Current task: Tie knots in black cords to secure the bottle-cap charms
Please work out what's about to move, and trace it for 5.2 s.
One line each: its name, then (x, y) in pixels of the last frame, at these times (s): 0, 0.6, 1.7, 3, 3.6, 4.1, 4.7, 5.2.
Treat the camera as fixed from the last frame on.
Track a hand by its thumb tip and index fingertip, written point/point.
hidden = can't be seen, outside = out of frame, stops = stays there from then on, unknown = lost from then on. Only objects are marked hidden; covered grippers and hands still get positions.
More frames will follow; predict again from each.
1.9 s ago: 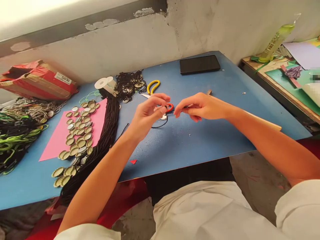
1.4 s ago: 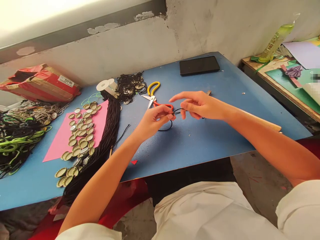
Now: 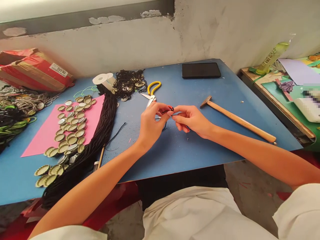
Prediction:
black cord with bottle-cap charm: (171, 111) (172, 115) (176, 117) (174, 120) (176, 115) (174, 112) (173, 111) (174, 116)
left hand: (172, 111)/(170, 112) (172, 114)/(172, 116) (179, 118)/(171, 119) (180, 114)/(172, 120) (180, 114)/(172, 120) (180, 113)/(171, 117) (177, 111)/(170, 113) (172, 118)/(171, 119)
right hand: (168, 118)/(170, 118) (167, 117)/(173, 121) (174, 111)/(178, 120) (177, 120)/(171, 121) (173, 117)/(173, 117) (172, 113)/(177, 114) (173, 112)/(178, 113) (176, 117)/(179, 118)

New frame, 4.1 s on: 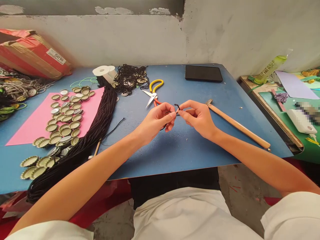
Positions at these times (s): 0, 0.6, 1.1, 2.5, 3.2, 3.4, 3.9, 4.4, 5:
black cord with bottle-cap charm: (177, 111) (176, 110) (176, 116) (175, 119) stops
left hand: (183, 113)/(173, 116) (180, 110)/(172, 112) (173, 117)/(173, 119) (172, 120)/(174, 123) stops
right hand: (175, 112)/(179, 114) (176, 112)/(180, 113) (177, 117)/(181, 118) (174, 115)/(180, 123) (176, 116)/(174, 119) (175, 117)/(173, 118) (177, 117)/(175, 118) (177, 117)/(174, 118) (175, 119)/(174, 121)

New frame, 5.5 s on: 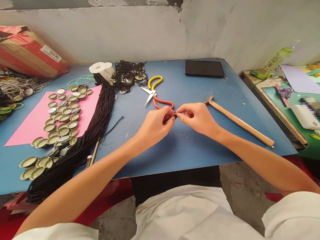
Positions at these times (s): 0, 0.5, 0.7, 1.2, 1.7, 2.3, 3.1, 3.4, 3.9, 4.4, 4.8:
left hand: (172, 118)/(172, 122) (170, 118)/(170, 121) (170, 117)/(170, 120) (172, 117)/(172, 121) (173, 117)/(172, 121) (173, 116)/(171, 121) (175, 116)/(172, 122) (177, 116)/(172, 122) stops
right hand: (178, 115)/(177, 119) (176, 116)/(176, 118) (176, 117)/(177, 117) (175, 116)/(177, 118) (176, 115)/(177, 119) (177, 117)/(174, 121) (180, 116)/(179, 122) (179, 117)/(176, 121) (175, 113)/(177, 118) (172, 114)/(178, 121) (174, 110)/(180, 119)

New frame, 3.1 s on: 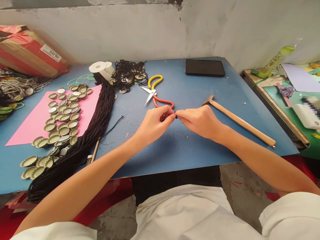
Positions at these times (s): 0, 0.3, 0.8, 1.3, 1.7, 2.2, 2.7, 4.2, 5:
black cord with bottle-cap charm: (176, 117) (176, 115) (177, 113) (176, 115) (177, 113) (178, 111) (178, 110) (179, 112) (164, 115)
left hand: (175, 116)/(172, 122) (177, 115)/(172, 121) (177, 115)/(173, 121) (178, 114)/(172, 120) (178, 113)/(173, 120) (176, 112)/(172, 118) (175, 112)/(170, 116) (173, 104)/(172, 111) (142, 76)/(127, 83)
right hand: (180, 115)/(180, 121) (179, 116)/(176, 120) (176, 113)/(178, 118) (173, 113)/(178, 120) (174, 109)/(180, 119) (176, 105)/(179, 116) (178, 100)/(182, 112) (181, 99)/(188, 112) (178, 107)/(188, 120)

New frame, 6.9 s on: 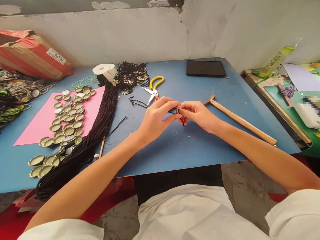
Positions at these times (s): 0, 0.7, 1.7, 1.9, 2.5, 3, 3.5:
black cord with bottle-cap charm: (177, 111) (176, 111) (168, 102) (173, 108) (176, 114) (178, 112) (181, 106)
left hand: (180, 114)/(181, 108) (180, 114)/(178, 103) (170, 107)/(167, 96) (172, 114)/(172, 106) (177, 116)/(178, 110) (172, 113)/(174, 114) (158, 101)/(157, 99)
right hand: (175, 110)/(177, 117) (174, 112)/(178, 111) (208, 79)/(213, 81) (201, 85)/(206, 86) (170, 118)/(174, 118) (173, 116)/(179, 114) (178, 108)/(179, 109)

